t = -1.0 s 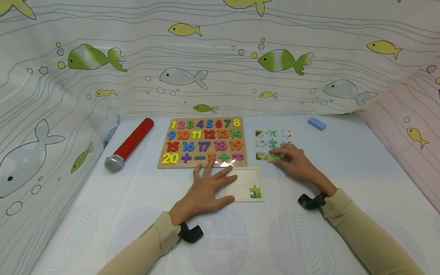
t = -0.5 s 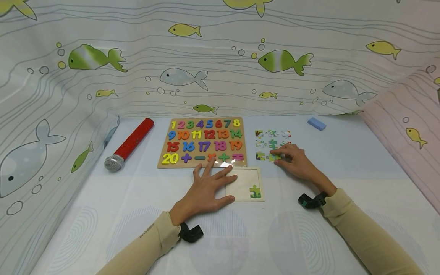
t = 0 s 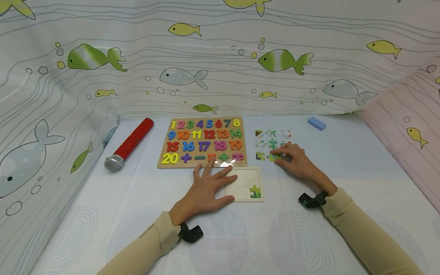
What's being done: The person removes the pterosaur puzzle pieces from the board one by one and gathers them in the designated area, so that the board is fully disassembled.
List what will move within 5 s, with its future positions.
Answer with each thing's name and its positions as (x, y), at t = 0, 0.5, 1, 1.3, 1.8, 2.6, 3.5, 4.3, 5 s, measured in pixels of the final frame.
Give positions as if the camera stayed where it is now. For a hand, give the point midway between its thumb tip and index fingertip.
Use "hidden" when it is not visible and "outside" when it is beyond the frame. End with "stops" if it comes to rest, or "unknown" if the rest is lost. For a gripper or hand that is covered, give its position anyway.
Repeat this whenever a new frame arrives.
right hand: (270, 159) (271, 158) (270, 158) (270, 158) (270, 158) (262, 169) (250, 194) stops

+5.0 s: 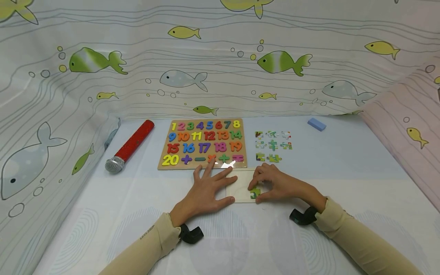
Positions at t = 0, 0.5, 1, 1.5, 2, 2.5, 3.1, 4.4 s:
green jigsaw puzzle piece: (255, 193) (255, 193) (255, 193) (254, 191) (257, 185) (269, 170) (278, 162) (289, 158)
right hand: (249, 199) (248, 198) (248, 198) (248, 196) (252, 188) (263, 175) (273, 165) (283, 160)

